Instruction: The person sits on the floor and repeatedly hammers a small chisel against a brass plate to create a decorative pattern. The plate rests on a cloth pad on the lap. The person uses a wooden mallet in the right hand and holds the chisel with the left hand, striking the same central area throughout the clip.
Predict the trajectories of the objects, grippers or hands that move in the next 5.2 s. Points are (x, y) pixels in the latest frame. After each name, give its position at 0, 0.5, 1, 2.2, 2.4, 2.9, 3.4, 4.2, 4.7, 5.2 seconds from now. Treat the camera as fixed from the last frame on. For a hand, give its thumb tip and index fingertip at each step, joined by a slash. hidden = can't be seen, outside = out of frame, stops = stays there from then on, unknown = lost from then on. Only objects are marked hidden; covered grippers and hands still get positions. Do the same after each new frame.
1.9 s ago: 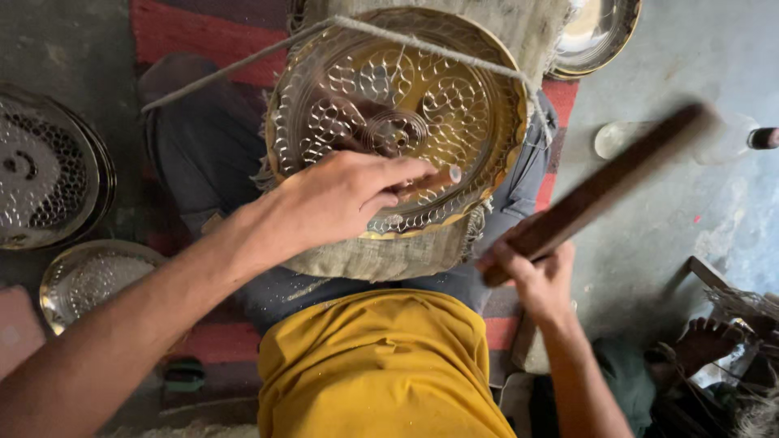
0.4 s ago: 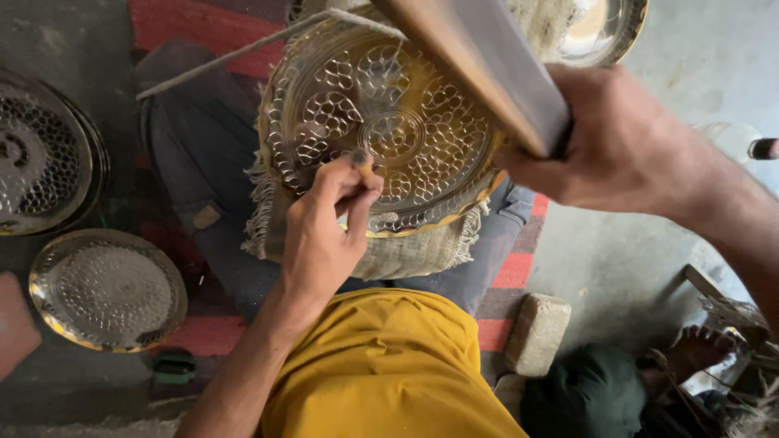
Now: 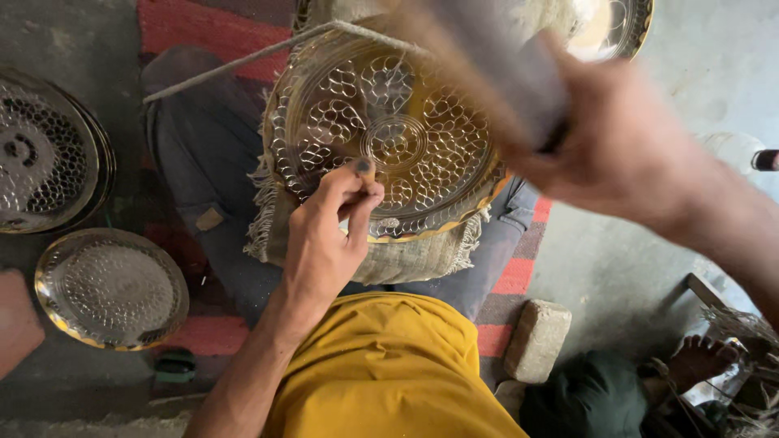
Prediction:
wooden mallet stick: (487, 61) (419, 143) (554, 175) (636, 267) (662, 296) (477, 158) (583, 113) (432, 111) (391, 126) (387, 150)
small chisel: (366, 176) (395, 183) (438, 207) (381, 152) (394, 165) (397, 177) (374, 173) (371, 173) (349, 189) (363, 194)
left hand: (374, 196)/(366, 168) (384, 197)/(393, 162) (390, 213)/(436, 195) (380, 183)/(383, 131) (384, 188)/(401, 140) (386, 193)/(409, 154) (377, 201)/(372, 162) (373, 202)/(368, 168) (374, 204)/(348, 179) (378, 202)/(361, 182)
right hand: (515, 138)/(534, 100) (523, 172)/(535, 146) (508, 240)/(535, 236) outside (521, 358)/(545, 322) (541, 201)/(567, 182) (524, 205)/(536, 200) (542, 143)/(537, 107) (516, 121)/(500, 87) (505, 129)/(489, 90)

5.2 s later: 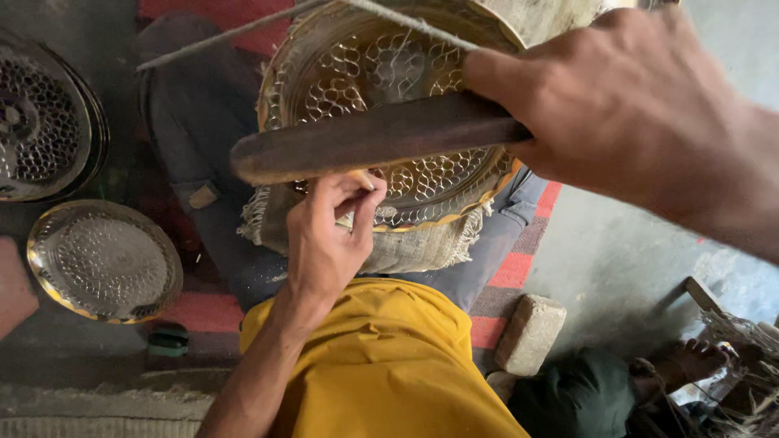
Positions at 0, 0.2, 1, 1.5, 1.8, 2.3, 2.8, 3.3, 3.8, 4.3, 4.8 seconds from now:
wooden mallet stick: (389, 136) (385, 97) (499, 226) (608, 120) (597, 129) (631, 119) (523, 80) (383, 125) (346, 98) (399, 112) (492, 193)
small chisel: (363, 180) (376, 171) (444, 223) (355, 154) (303, 124) (359, 161) (368, 162) (346, 174) (340, 178) (382, 169) (439, 207)
left hand: (378, 189)/(361, 168) (387, 192)/(379, 158) (393, 201)/(462, 205) (358, 124)/(368, 106) (333, 84)/(305, 74) (365, 187)/(357, 142) (367, 188)/(367, 144) (362, 189)/(340, 158) (367, 191)/(335, 160) (381, 193)/(382, 157) (388, 200)/(441, 189)
right hand: (516, 120)/(502, 77) (514, 128)/(528, 95) (495, 255)/(511, 267) (497, 193)/(519, 190) (481, 194)/(503, 190) (533, 192)/(548, 168) (528, 144)/(546, 97) (510, 122)/(510, 84) (510, 118)/(477, 55) (523, 137)/(542, 111) (503, 240)/(524, 237)

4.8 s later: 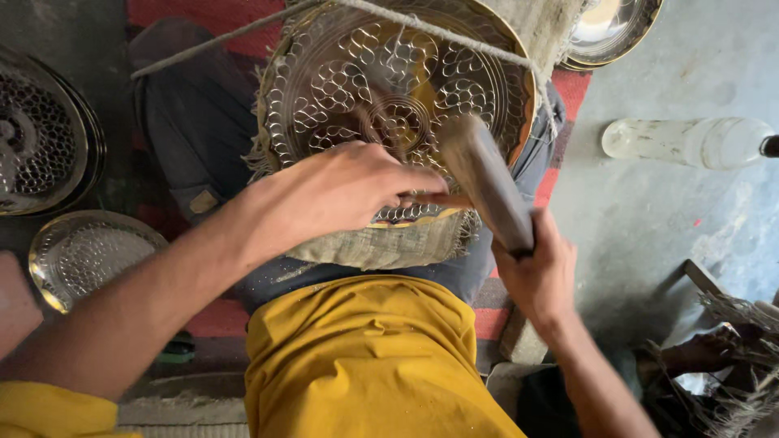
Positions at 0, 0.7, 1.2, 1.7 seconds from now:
wooden mallet stick: (489, 185) (598, 147) (385, 60) (368, 112)
small chisel: (438, 201) (394, 156) (355, 164) (343, 171)
left hand: (387, 196)/(439, 183) (388, 177)/(403, 139) (364, 188)/(352, 151) (371, 191)/(343, 164)
right hand: (502, 231)/(523, 227) (502, 222)/(512, 220) (528, 118)/(538, 69) (520, 110)/(481, 60)

